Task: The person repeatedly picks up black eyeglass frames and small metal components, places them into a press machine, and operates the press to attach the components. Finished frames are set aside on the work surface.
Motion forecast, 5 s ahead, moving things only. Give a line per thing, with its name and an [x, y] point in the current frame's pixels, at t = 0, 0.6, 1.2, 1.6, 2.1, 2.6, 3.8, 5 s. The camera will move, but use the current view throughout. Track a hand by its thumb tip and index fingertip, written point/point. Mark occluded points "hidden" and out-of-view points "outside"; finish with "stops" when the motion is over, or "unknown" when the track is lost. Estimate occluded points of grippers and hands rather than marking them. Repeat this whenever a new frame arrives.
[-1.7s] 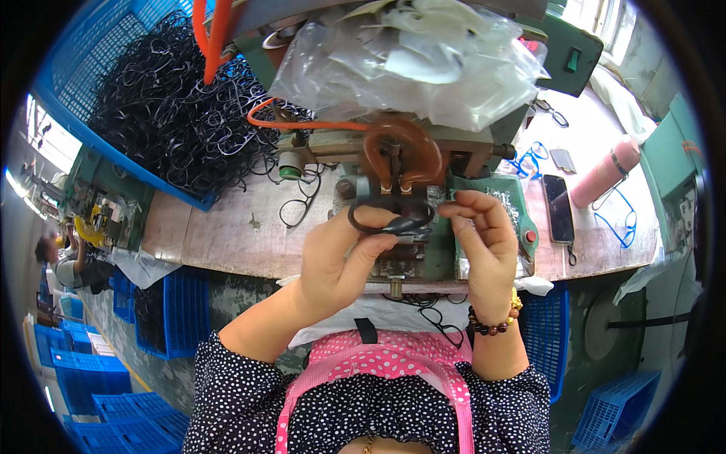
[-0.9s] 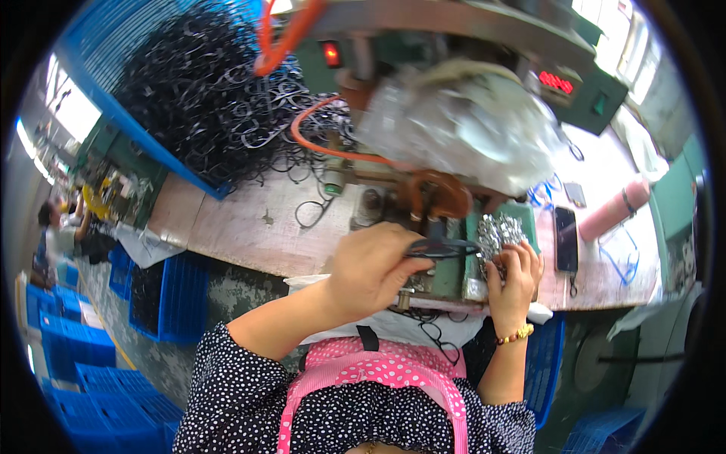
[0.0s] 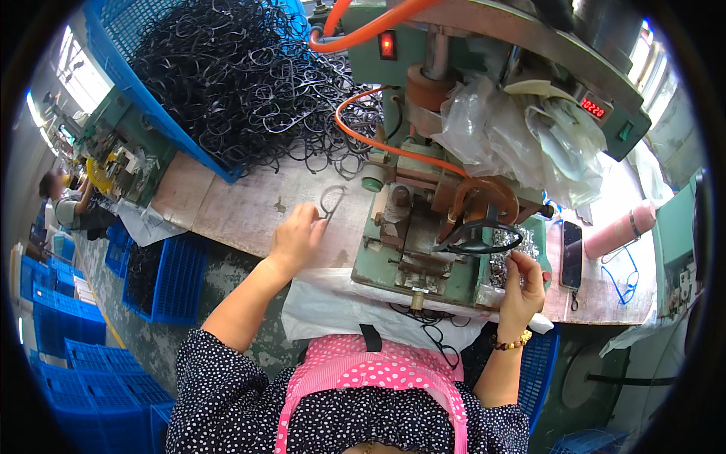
black eyeglass frame: [328, 209] [316, 219] [361, 162] [362, 161] [430, 229] [441, 237] [467, 240] hidden
black eyeglass frame: hidden hidden hidden hidden hidden hidden [324, 193] [366, 165]
left hand: [317, 223]/[316, 215] [317, 219]/[324, 205] [358, 174]/[361, 158] [360, 171]/[363, 159] [426, 252]/[431, 240] [440, 258]/[439, 241] [326, 212]/[322, 215] [344, 170]/[352, 160]
right hand: [512, 263]/[514, 256] [503, 263]/[508, 257] [438, 246]/[463, 220] [437, 243]/[465, 213] [475, 248]/[484, 223] [517, 270]/[524, 259] [510, 265]/[511, 262] [443, 245]/[465, 214]

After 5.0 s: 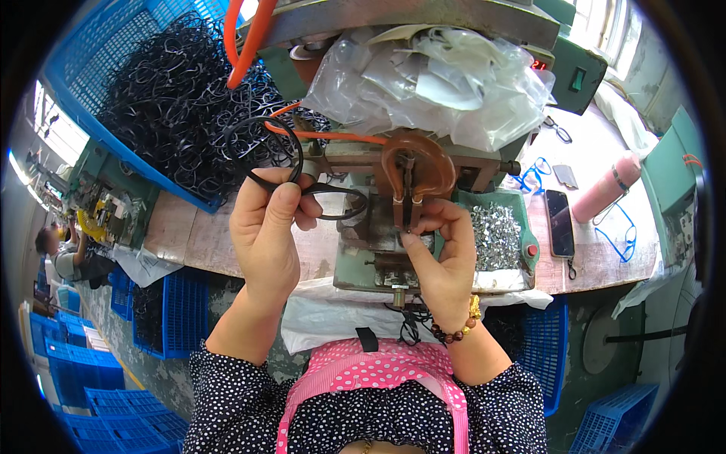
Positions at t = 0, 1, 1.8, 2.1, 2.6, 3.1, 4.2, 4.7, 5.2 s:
black eyeglass frame: [297, 179] [411, 223] [432, 229] [435, 227] [435, 227] [435, 227] hidden hidden hidden
black eyeglass frame: hidden [286, 204] [286, 204] [287, 205] [310, 234] [307, 248] [302, 243] [275, 219] [297, 180]
left hand: [286, 186]/[296, 175] [392, 245]/[396, 231] [409, 254]/[408, 232] [294, 226]/[293, 212] [310, 237]/[307, 238] [306, 230]/[304, 229] [304, 243]/[314, 245] [278, 227]/[283, 212] [295, 189]/[303, 178]
right hand: [410, 239]/[426, 204] [454, 231]/[467, 202] [485, 241]/[488, 238] [494, 243]/[498, 244] [498, 244]/[496, 235] [482, 246]/[485, 241] [473, 253]/[476, 238] [444, 245]/[448, 239] [406, 240]/[428, 202]

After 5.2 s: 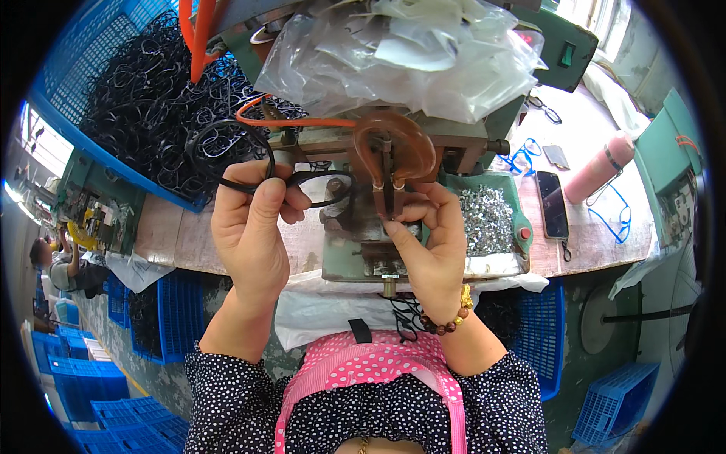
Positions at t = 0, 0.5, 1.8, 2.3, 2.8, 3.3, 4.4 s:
black eyeglass frame: [276, 173] [358, 229] [435, 217] [438, 212] [438, 212] [444, 225] hidden
black eyeglass frame: hidden hidden hidden hidden [265, 175] [227, 173] [274, 169]
left hand: [269, 182]/[278, 170] [355, 247]/[359, 233] [398, 245]/[391, 218] [293, 192]/[271, 168] [289, 193]/[270, 180] [217, 188]/[223, 195] [264, 188]/[269, 167]
right hand: [392, 228]/[413, 188] [408, 226]/[421, 188] [480, 223]/[482, 221] [490, 227]/[492, 223] [488, 228]/[488, 221] [487, 229]/[486, 221] [391, 228]/[411, 185]

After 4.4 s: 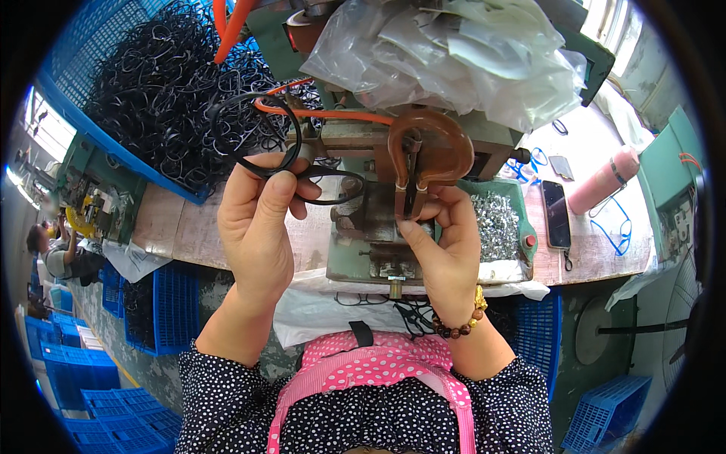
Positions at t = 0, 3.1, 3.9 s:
left hand: [280, 181]/[286, 160] [284, 223]/[282, 230] [283, 224]/[282, 232]

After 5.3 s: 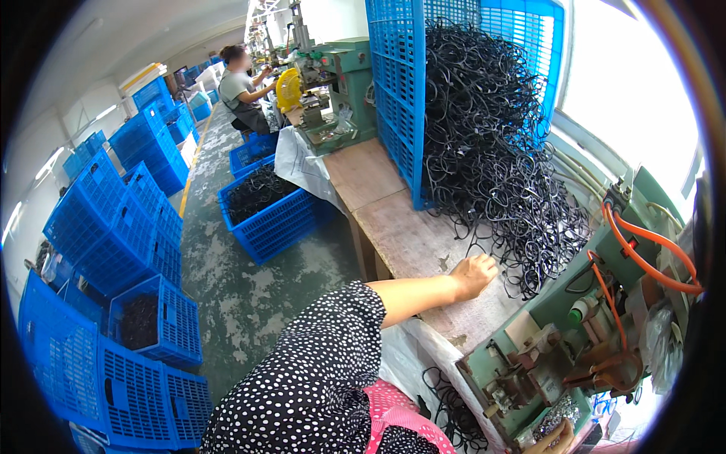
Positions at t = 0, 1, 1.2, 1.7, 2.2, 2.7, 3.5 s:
black eyeglass frame: [481, 250] [416, 233] [425, 247] [456, 294] [471, 307] [488, 288] [528, 279]
left hand: [484, 280]/[488, 276] [420, 243]/[418, 230] [421, 253]/[416, 248] [463, 294]/[471, 283] [468, 316]/[475, 314] [512, 316]/[521, 306] [555, 311]/[562, 303]
right hand: [563, 422]/[568, 420] [551, 434]/[554, 431] [553, 431]/[560, 424] [553, 434]/[561, 429] [554, 432]/[560, 428] [552, 411]/[566, 406] [545, 382]/[575, 372]

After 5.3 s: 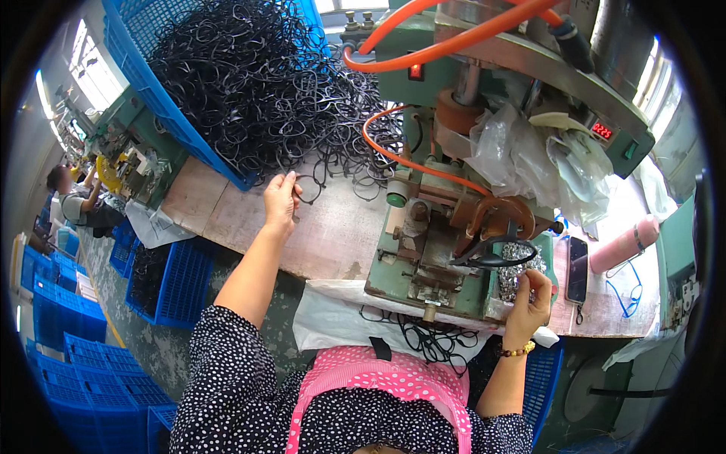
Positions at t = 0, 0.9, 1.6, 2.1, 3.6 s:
black eyeglass frame: [495, 254] [468, 252] hidden hidden hidden
black eyeglass frame: [309, 185] [342, 190] [377, 219] [434, 242] [490, 260]
left hand: [293, 171]/[298, 176] [342, 200]/[355, 189] [401, 241]/[412, 227] [440, 262]/[450, 247] [316, 136]/[311, 130]
right hand: [525, 278]/[527, 272] [487, 260]/[495, 247] [462, 256]/[484, 220] [558, 277]/[567, 264] [528, 277]/[529, 275]

